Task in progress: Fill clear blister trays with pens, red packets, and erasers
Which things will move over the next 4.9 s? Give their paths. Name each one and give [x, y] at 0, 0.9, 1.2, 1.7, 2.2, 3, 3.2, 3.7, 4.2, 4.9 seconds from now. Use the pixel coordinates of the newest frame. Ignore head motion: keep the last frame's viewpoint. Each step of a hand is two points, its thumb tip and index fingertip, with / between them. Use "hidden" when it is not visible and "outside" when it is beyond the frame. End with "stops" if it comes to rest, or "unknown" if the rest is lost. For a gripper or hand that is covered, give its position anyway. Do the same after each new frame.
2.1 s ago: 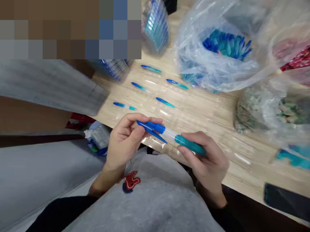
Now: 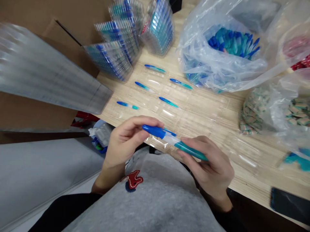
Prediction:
blue and teal pen with clear middle: [174, 141] [173, 141] [172, 145] [173, 133] [178, 132] [176, 137] [170, 142] [172, 142] [171, 146] [170, 147]
left hand: [151, 129]/[156, 124] [149, 126]/[152, 123] [151, 136]/[153, 130] [155, 123]/[159, 115] [157, 123]/[159, 120] [156, 123]/[160, 126] [158, 129]/[164, 133] [165, 141]/[169, 138] [159, 142]/[157, 133] [156, 145]/[162, 137]
right hand: [177, 150]/[179, 138] [177, 148]/[174, 136] [174, 152]/[170, 138] [172, 141]/[171, 129] [181, 139]/[182, 133] [179, 144]/[178, 137] [174, 149]/[167, 139] [173, 143]/[175, 140] [178, 156]/[175, 146] [180, 157]/[175, 147]

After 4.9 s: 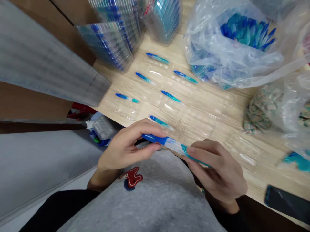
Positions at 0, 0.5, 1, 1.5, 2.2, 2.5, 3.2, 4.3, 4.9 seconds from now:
blue and teal pen with clear middle: [176, 148] [175, 147] [175, 148] [173, 149] [173, 136] [180, 135] hidden hidden hidden
blue and teal pen: hidden hidden hidden hidden hidden hidden hidden [304, 161] [268, 172]
left hand: [161, 144]/[168, 136] [161, 144]/[168, 139] [163, 148]/[168, 144] [166, 153]/[182, 133] [156, 133]/[162, 116] [168, 136]/[168, 132] [192, 140]/[191, 134] [236, 139]/[254, 118] [217, 142]/[233, 133]
right hand: [186, 157]/[183, 148] [181, 156]/[177, 141] [183, 156]/[178, 144] [179, 157]/[172, 147] [180, 144]/[178, 136] [184, 143]/[181, 135] unknown

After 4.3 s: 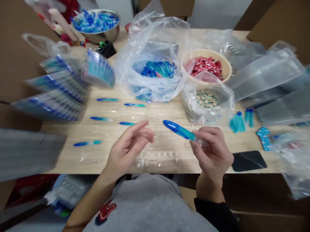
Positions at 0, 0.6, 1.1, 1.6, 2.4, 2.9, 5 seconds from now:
blue and teal pen: [184, 132] [142, 151] [135, 146] [125, 152] [123, 156] [155, 123] [159, 105]
left hand: [146, 138]/[149, 122] [116, 149]/[118, 140] [115, 148]/[118, 139] [100, 153]/[105, 145] [109, 159]/[117, 150] [135, 154]/[137, 144] [114, 146]/[117, 140]
right hand: [190, 140]/[191, 132] [158, 159]/[153, 147] [147, 151]/[140, 141] [144, 159]/[128, 147] [134, 162]/[123, 152] [157, 122]/[156, 122] [159, 58]/[159, 59]

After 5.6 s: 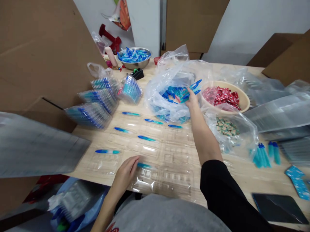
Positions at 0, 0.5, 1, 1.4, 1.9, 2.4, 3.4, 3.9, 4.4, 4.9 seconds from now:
bunch of blue and teal pens: [191, 91] [185, 94] [181, 104] [160, 138] [161, 143] [165, 156] [188, 150] [197, 149] [211, 175] [196, 171]
blue and teal pen: hidden hidden hidden [152, 147] [152, 148] [145, 155] [138, 162] [170, 174] [177, 173] [177, 173]
blue and teal pen: hidden hidden hidden [157, 129] [157, 131] [155, 145] [177, 147] stops
blue and teal pen: hidden hidden hidden hidden [163, 148] [168, 158] hidden hidden [208, 172] [182, 165]
left hand: [137, 162]/[141, 158] [138, 162]/[142, 158] [143, 151]/[147, 146] [151, 153]/[151, 149] [148, 162]/[150, 157] [141, 163]/[148, 163] [142, 164]/[127, 148] [163, 171]/[160, 170] [172, 172]/[171, 172] [173, 172]/[173, 168]
right hand: [186, 86]/[187, 90] [179, 93]/[183, 94] [177, 96]/[176, 97] [152, 139]/[151, 137] [154, 139]/[155, 134] [158, 151]/[154, 147] [185, 152]/[181, 149] [189, 148]/[188, 144] [204, 171]/[200, 159] [188, 163]/[185, 157]

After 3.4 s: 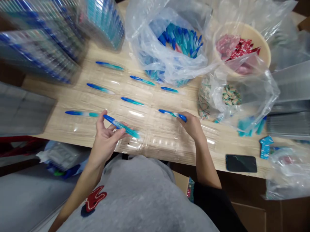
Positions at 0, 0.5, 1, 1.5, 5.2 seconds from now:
bunch of blue and teal pens: [182, 117] [193, 116] [202, 142] [189, 139] hidden
blue and teal pen: [121, 127] [159, 139] [166, 138] stops
blue and teal pen: hidden hidden [198, 138] [173, 131] [208, 130]
left hand: [126, 129]/[106, 110] [152, 136]/[148, 135] [161, 137]/[161, 137] [162, 139]/[162, 135] unknown
right hand: [178, 119]/[175, 116] [184, 115]/[183, 110] [195, 138]/[194, 127] [181, 131]/[178, 124] unknown

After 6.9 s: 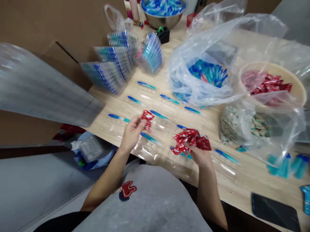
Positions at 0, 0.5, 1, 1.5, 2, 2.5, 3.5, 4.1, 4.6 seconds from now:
bunch of red packets: [191, 141] [196, 145] [193, 147] [190, 149] [180, 146] [183, 150] [172, 141] [178, 144] [174, 144]
red packet: [147, 119] [160, 127] stops
red packet: hidden hidden [171, 138] [169, 110] stops
red packet: hidden hidden hidden hidden [181, 137] [145, 95] stops
red packet: hidden hidden hidden hidden hidden hidden hidden [127, 112] [135, 112]
left hand: [147, 120]/[148, 118] [157, 125]/[160, 124] [171, 137]/[172, 136] [167, 108]/[170, 107] [180, 134]/[180, 134] [140, 92]/[141, 91] [97, 140]/[99, 144] [124, 113]/[125, 117] [135, 111]/[133, 109]
right hand: [183, 141]/[181, 136] [189, 143]/[187, 142] unknown

